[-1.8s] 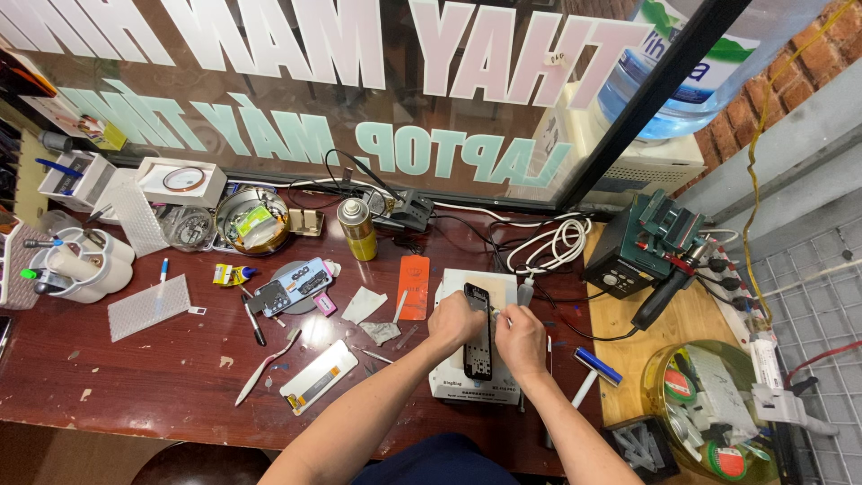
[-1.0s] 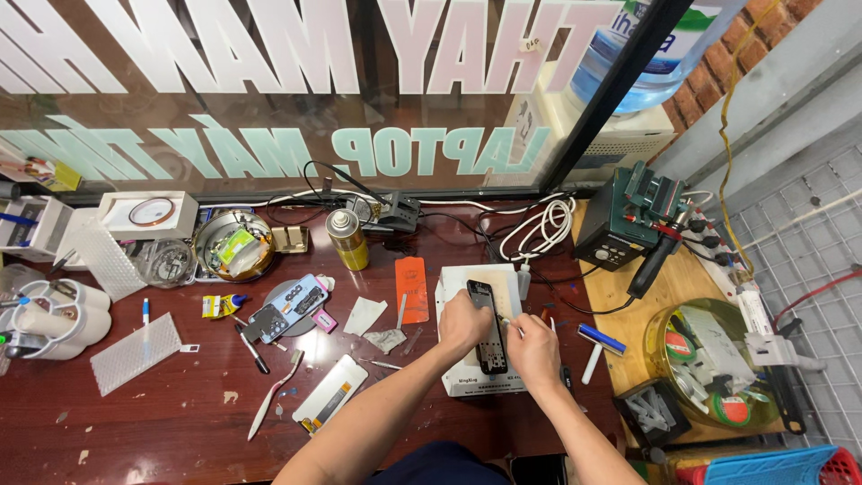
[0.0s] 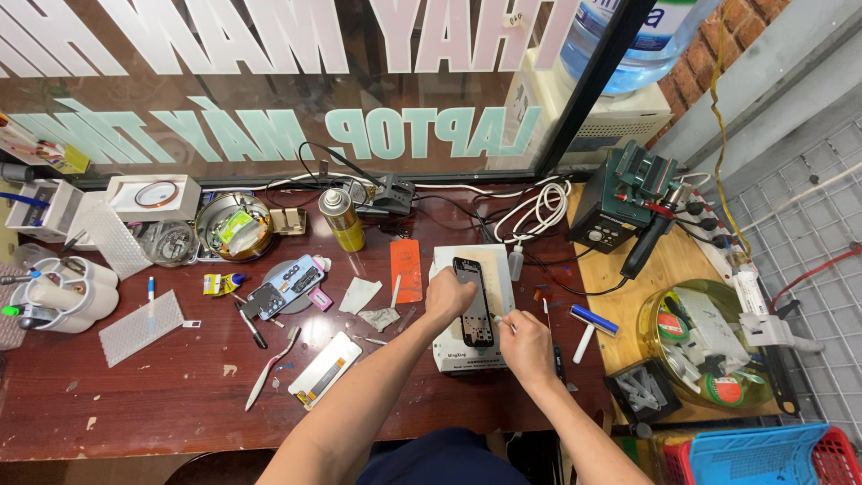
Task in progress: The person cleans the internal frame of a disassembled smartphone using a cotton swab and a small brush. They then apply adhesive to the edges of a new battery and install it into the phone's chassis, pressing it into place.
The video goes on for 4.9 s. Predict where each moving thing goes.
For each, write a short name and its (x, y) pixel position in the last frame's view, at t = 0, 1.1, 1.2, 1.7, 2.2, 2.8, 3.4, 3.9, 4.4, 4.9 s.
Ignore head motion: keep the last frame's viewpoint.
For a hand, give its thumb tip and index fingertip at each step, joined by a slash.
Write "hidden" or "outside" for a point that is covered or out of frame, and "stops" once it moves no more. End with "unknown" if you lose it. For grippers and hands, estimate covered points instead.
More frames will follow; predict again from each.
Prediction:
black phone frame: (473, 303) (473, 303) (473, 303) (460, 275) (452, 281) (455, 283) (459, 285) (459, 286) (459, 286) (482, 297)
slim yellow glue tube: (504, 321) (510, 349) (510, 350) (547, 331) (508, 298) (506, 300) (504, 302) (503, 306) (506, 306) (550, 324)
left hand: (471, 285)/(456, 280) (471, 286)/(458, 281) (472, 286)/(457, 282) (451, 269)/(449, 266) (442, 281)/(441, 283) (448, 282)/(442, 284) (452, 284)/(445, 291) (455, 284)/(447, 281) (454, 284)/(446, 285) (475, 287)/(471, 286)
right hand: (501, 320)/(505, 322) (508, 346)/(512, 348) (507, 345)/(512, 349) (542, 327)/(542, 328) (506, 295)/(506, 298) (502, 298)/(504, 299) (501, 299)/(506, 301) (498, 301)/(504, 305) (504, 304)/(506, 309) (558, 318)/(552, 313)

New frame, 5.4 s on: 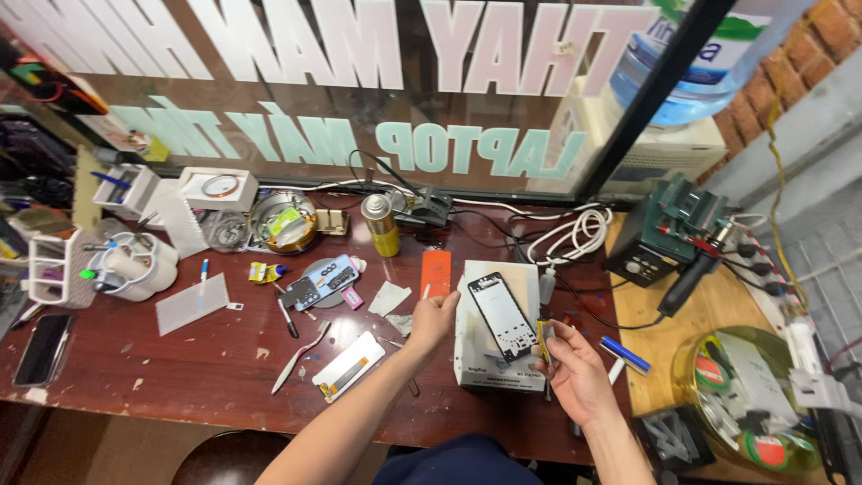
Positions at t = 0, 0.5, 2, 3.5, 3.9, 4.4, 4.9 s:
slim yellow glue tube: (544, 341) (460, 327) (379, 325) (280, 328) (254, 325) (261, 303) (284, 324)
white and pink toothbrush: (299, 356) (299, 356) (299, 356) (299, 356) (299, 356) (299, 356) (311, 328)
left hand: (457, 297)/(452, 318) (417, 342)/(418, 339) (370, 292)/(373, 283) (294, 329)/(296, 329) (269, 321)/(271, 324) (274, 306)/(273, 300) (298, 331)/(293, 331)
right hand: (554, 342)/(549, 327) (465, 327)/(461, 320) (381, 326)/(385, 323) (404, 324)/(399, 322) (390, 319)/(385, 318) (371, 315)/(367, 314) (399, 338)/(396, 339)

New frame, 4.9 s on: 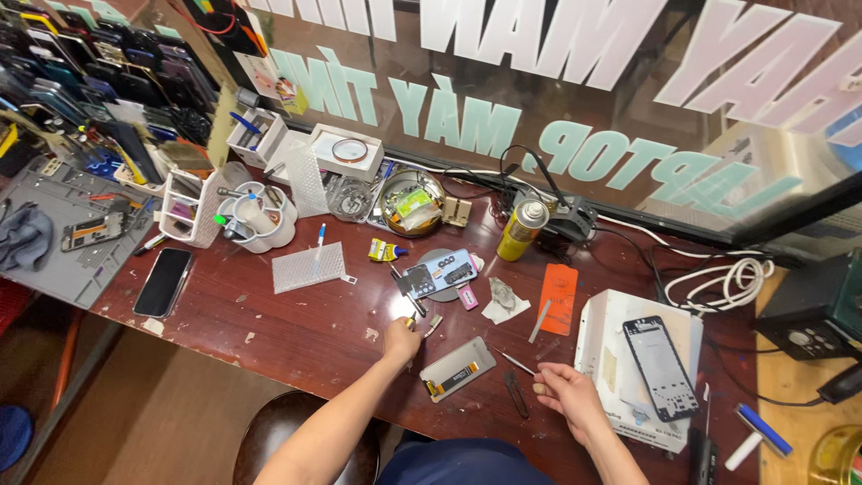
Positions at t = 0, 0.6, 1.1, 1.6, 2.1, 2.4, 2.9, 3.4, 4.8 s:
slim yellow glue tube: (411, 322) (445, 392) (468, 382) (502, 391) (514, 398) (457, 371) (379, 312) (333, 280) (390, 298)
white and pink toothbrush: (430, 329) (406, 346) stops
bubble wrap pouch: (308, 267) (308, 267) (308, 267) (308, 267) (308, 267) (308, 267) (308, 267) (301, 264) (280, 278)
black tweezers: (516, 393) (516, 393) (516, 393) (516, 393) (516, 393) (516, 393) hidden hidden (512, 367)
left hand: (424, 333)/(418, 331) (464, 404)/(456, 404) (478, 394)/(481, 393) (520, 395)/(510, 403) (529, 408)/(521, 409) (471, 376)/(460, 376) (395, 317)/(392, 313) (335, 291)/(323, 264) (396, 305)/(390, 299)
right hand: (548, 372)/(539, 369) (561, 436)/(556, 435) (603, 450)/(595, 446) (622, 467)/(613, 462) (576, 445)/(567, 439) (544, 416)/(537, 413) (495, 374)/(491, 374) (508, 360)/(513, 355) (522, 384)/(530, 373)

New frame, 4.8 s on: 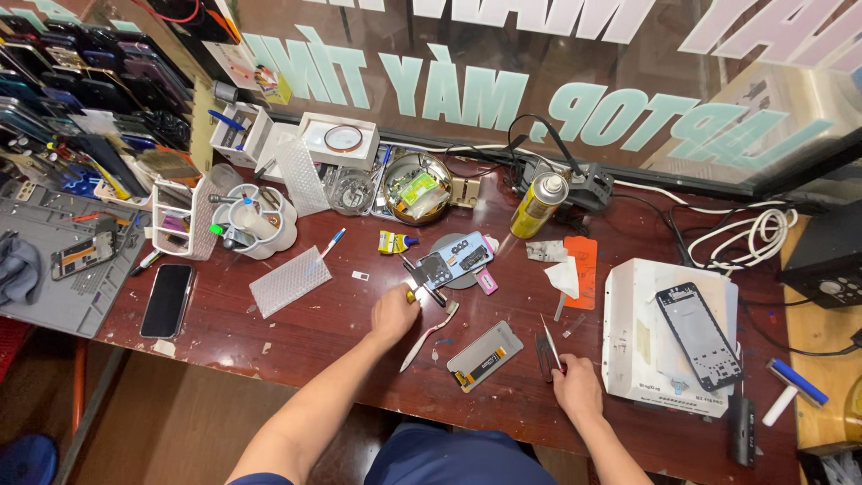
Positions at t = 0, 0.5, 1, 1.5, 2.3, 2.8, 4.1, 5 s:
slim yellow glue tube: (411, 295) (415, 295) (420, 295) (424, 295) (458, 314) (508, 322) (485, 330) (615, 310)
small red-capped screwdriver: (551, 344) (542, 349) (540, 348) (549, 341) (536, 352) (544, 354) hidden (529, 346)
left hand: (417, 302)/(410, 296) (456, 296)/(455, 239) (456, 280)/(451, 246) (434, 304)/(426, 298) (467, 318)/(460, 313) (524, 325)/(522, 327) (494, 328)/(492, 334) (640, 320)/(631, 314)
right hand: (555, 370)/(561, 358) (535, 377)/(549, 356) (542, 367)/(554, 360) (545, 371)/(559, 352) (551, 396)/(564, 357) (562, 382)/(564, 364) (490, 352)/(499, 351) (609, 422)/(604, 412)

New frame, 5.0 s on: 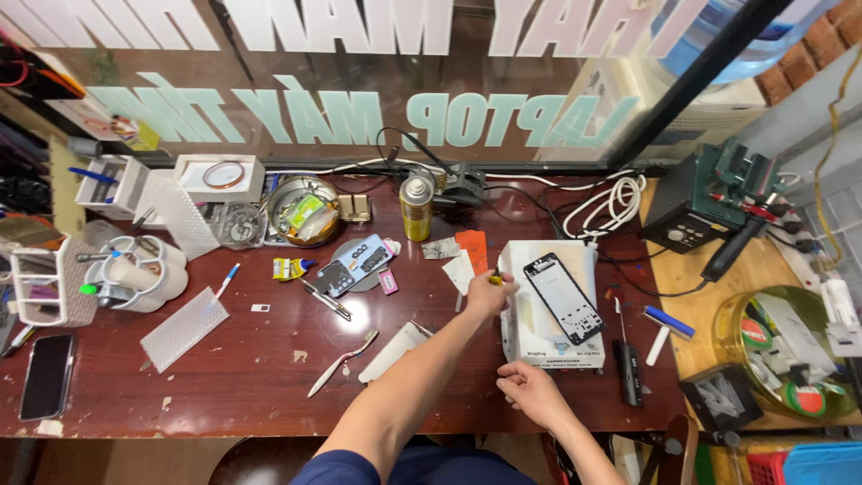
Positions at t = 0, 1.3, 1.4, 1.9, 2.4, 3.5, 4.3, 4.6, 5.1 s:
slim yellow glue tube: (496, 280) (459, 319) (456, 325) (455, 332) stops
small white glue cap: hidden (493, 326) (497, 311) (483, 289) (475, 295) stops
left hand: (517, 285)/(510, 281) (486, 322)/(485, 323) (479, 328)/(477, 322) (471, 331)/(477, 329) stops
right hand: (499, 383)/(498, 375) (498, 328)/(495, 317) (502, 312)/(495, 296) (488, 292)/(483, 277) (479, 297)/(473, 283) stops

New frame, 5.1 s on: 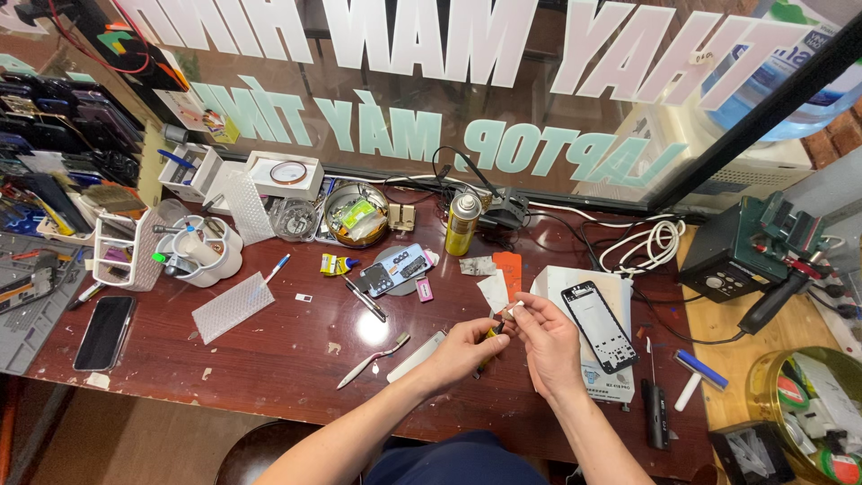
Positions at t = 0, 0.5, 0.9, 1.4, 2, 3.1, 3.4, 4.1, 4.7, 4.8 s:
slim yellow glue tube: (490, 338) (487, 332) (476, 319) (460, 316) hidden (429, 312) stops
phone screen panel with orange flex cable: (415, 357) (415, 357) (415, 357) (415, 357) (415, 357) (551, 339) (722, 324) (791, 315) (696, 310) (694, 309)
small white glue cap: (516, 306) (503, 313) (489, 317) (469, 315) hidden (447, 311) stops
left hand: (505, 340)/(510, 340) (501, 338)/(504, 334) (487, 330)/(487, 314) (456, 323)/(453, 317) (417, 314)/(415, 297) (544, 371)/(510, 318) (679, 370)/(659, 305) (703, 359)/(713, 345) (561, 325)/(558, 321) (565, 328)/(561, 323)
right hand: (522, 309)/(516, 297) (510, 316)/(506, 303) (491, 314)/(492, 311) (470, 306)/(474, 330) (475, 364)/(478, 359) (556, 356)/(543, 329) (691, 344)/(637, 306) (773, 319)/(701, 282) (691, 303)/(663, 296) (690, 302)/(661, 296)

